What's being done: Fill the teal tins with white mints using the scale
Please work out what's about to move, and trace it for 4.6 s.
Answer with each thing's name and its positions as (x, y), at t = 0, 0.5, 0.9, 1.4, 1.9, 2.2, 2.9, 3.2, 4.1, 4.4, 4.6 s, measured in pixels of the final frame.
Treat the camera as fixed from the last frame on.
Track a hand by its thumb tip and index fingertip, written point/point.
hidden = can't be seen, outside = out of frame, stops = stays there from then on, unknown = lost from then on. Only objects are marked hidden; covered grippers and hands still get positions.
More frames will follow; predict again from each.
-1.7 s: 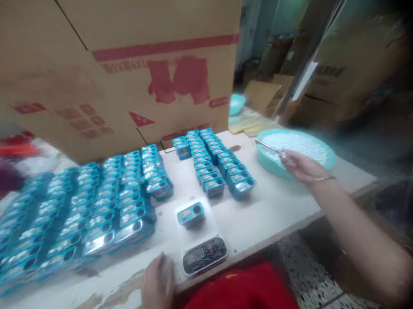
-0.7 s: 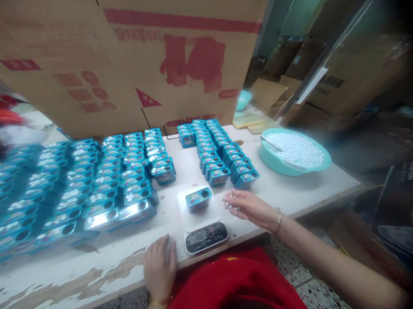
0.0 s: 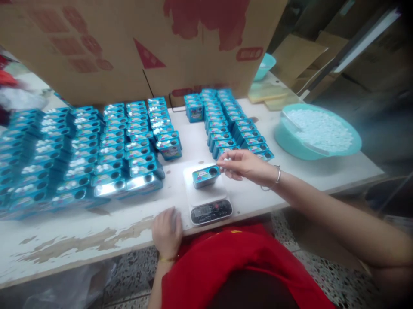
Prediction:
teal mint tin: (206, 177) (206, 177) (206, 177) (206, 177) (206, 177) (206, 177) (209, 173) (193, 120) (196, 114) stops
teal mint tin: (169, 148) (169, 148) (169, 148) (169, 148) (169, 148) (169, 148) (169, 148) (169, 148) (180, 150) (211, 172) (214, 173)
handful of white mints: (226, 167) hidden hidden hidden hidden (240, 168) (257, 197) (255, 196) (251, 196) (248, 202) (251, 203)
left hand: (178, 215)/(175, 209) (178, 215)/(175, 209) (179, 215)/(176, 209) (179, 215)/(176, 209) (179, 215)/(176, 209) (179, 215)/(176, 210) (214, 183)/(211, 165) (195, 122)/(195, 115) (185, 151)/(182, 153) (215, 174)/(209, 175) (220, 176)/(216, 173)
right hand: (217, 162)/(220, 166) (211, 169)/(212, 169) (212, 172)/(209, 172) (223, 168)/(224, 169) (212, 169)/(209, 166) (237, 167)/(234, 163) (251, 187)/(250, 190) (250, 186)/(246, 191) (249, 191)/(248, 188) (248, 196)/(245, 196) (253, 198)/(248, 197)

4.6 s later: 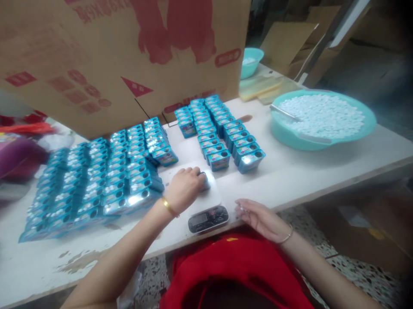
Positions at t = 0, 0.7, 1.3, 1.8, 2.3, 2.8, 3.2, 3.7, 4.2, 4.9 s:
teal mint tin: (202, 182) (194, 184) (194, 184) (199, 180) (186, 154) (185, 128) (187, 133) stops
teal mint tin: (163, 155) (163, 155) (163, 155) (163, 155) (163, 155) (163, 155) (165, 154) (188, 176) (197, 183) (197, 183)
handful of white mints: (240, 209) (236, 186) (212, 172) (233, 179) (241, 191) (241, 190) (241, 192) (246, 198) (252, 202) (234, 184)
left hand: (205, 185)/(201, 183) (174, 214)/(173, 209) (193, 202)/(187, 185) (204, 188)/(200, 169) (189, 156)/(184, 138) (185, 131)/(184, 122) (167, 157)/(166, 152) (188, 176)/(185, 176) (189, 180)/(184, 171) (181, 200)/(176, 188)
right hand: (241, 204)/(238, 203) (227, 189)/(227, 187) (203, 176)/(203, 175) (225, 180)/(225, 179) (234, 189)/(232, 192) (234, 188)/(232, 192) (234, 191)/(232, 193) (240, 198)/(239, 198) (246, 203)/(244, 202) (225, 186)/(226, 184)

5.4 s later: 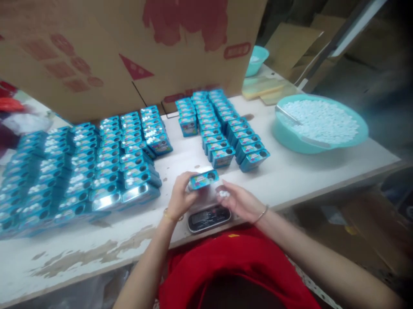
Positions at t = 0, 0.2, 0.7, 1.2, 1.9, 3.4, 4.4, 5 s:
teal mint tin: (203, 181) (206, 177) (198, 180) (201, 184) (198, 179) (192, 164) (193, 130) (193, 130)
teal mint tin: (159, 143) (159, 143) (159, 143) (159, 143) (159, 143) (159, 143) (168, 148) (206, 182)
handful of white mints: (223, 194) (219, 189) (215, 190) (219, 190) (245, 197) (229, 183) (244, 204) (258, 213)
left hand: (202, 187)/(199, 174) (199, 187)/(207, 177) (195, 189)/(205, 183) (197, 189)/(196, 178) (188, 185)/(177, 168) (195, 169)/(192, 159) (173, 147)/(171, 146) (213, 181)/(206, 172)
right hand: (222, 180)/(219, 187) (220, 176)/(214, 179) (216, 179)/(210, 178) (218, 181)/(214, 182) (243, 192)/(238, 190) (225, 177)/(218, 176) (242, 195)/(235, 198) (255, 203)/(248, 204)

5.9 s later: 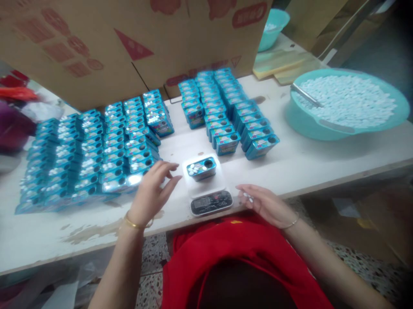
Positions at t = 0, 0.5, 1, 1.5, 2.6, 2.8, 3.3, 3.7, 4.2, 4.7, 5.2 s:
teal mint tin: (201, 168) (204, 168) (206, 164) (203, 167) (205, 165) (206, 165) (206, 165) (207, 166) (207, 166) (207, 166) (212, 164)
handful of white mints: (248, 198) (232, 174) hidden hidden hidden hidden hidden (224, 183) (255, 184) (250, 191) hidden
left hand: (180, 177)/(181, 169) (194, 171)/(201, 168) (203, 167)/(206, 165) (191, 168)/(195, 162) (199, 173)/(203, 163) (200, 170)/(205, 164) (200, 171)/(201, 172) (203, 172)/(205, 173) (172, 162)/(174, 157) (193, 171)/(195, 168) (211, 166)/(212, 165)
right hand: (245, 188)/(238, 188) (226, 170)/(220, 167) (208, 161)/(201, 158) (228, 148)/(224, 147) (218, 169)/(217, 163) (207, 170)/(206, 166) (212, 166)/(212, 169) (222, 177)/(219, 182) (252, 178)/(248, 174) (246, 181)/(242, 182) (230, 170)/(224, 171)

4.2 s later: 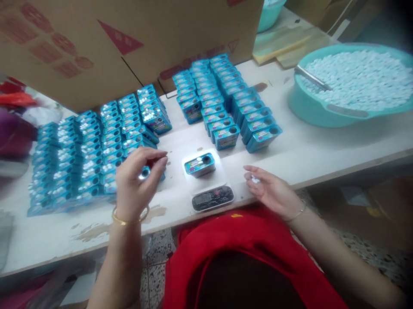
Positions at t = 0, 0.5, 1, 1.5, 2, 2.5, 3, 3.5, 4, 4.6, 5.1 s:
teal mint tin: (200, 165) (200, 165) (208, 162) (201, 162) (189, 108) (190, 116) stops
teal mint tin: (157, 120) (157, 120) (157, 120) (157, 120) (157, 120) (158, 119) (207, 162) (198, 165) (198, 165) (197, 164) (201, 163)
handful of white mints: (255, 179) (250, 187) hidden hidden hidden hidden hidden (257, 193) hidden hidden hidden
left hand: (165, 162)/(166, 157) (189, 169)/(191, 166) (208, 163)/(208, 162) (206, 175)/(204, 152) (191, 115)/(190, 105) (160, 121)/(159, 120) (208, 165)/(204, 165) (161, 162)/(158, 158) (164, 177)/(163, 168) (187, 173)/(191, 163) (199, 168)/(200, 161)
right hand: (251, 173)/(247, 169) (246, 176)/(241, 177) (227, 167)/(221, 168) (217, 158)/(214, 143) (250, 171)/(244, 175) (238, 177)/(234, 182) (242, 182)/(240, 187) (250, 182)/(246, 185) (232, 161)/(232, 159) (205, 158)/(205, 154) (209, 149)/(209, 152)

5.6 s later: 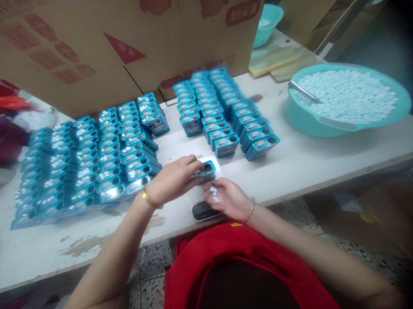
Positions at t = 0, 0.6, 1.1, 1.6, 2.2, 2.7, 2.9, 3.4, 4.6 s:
handful of white mints: (214, 193) (206, 193) (205, 193) (240, 191) (246, 200) (241, 206) (241, 212) hidden (258, 208)
left hand: (202, 178)/(203, 173) (197, 185)/(200, 172) (193, 182)/(192, 183) (174, 176)/(174, 171) (185, 182)/(186, 177) (206, 170)/(204, 170) (226, 198)/(223, 188) (247, 225)/(247, 219) (207, 183)/(202, 162)
right hand: (212, 183)/(207, 188) (202, 182)/(195, 182) (199, 183)/(195, 184) (234, 183)/(227, 180) (238, 187)/(235, 188) (231, 191)/(227, 195) (232, 194)/(229, 208) unknown

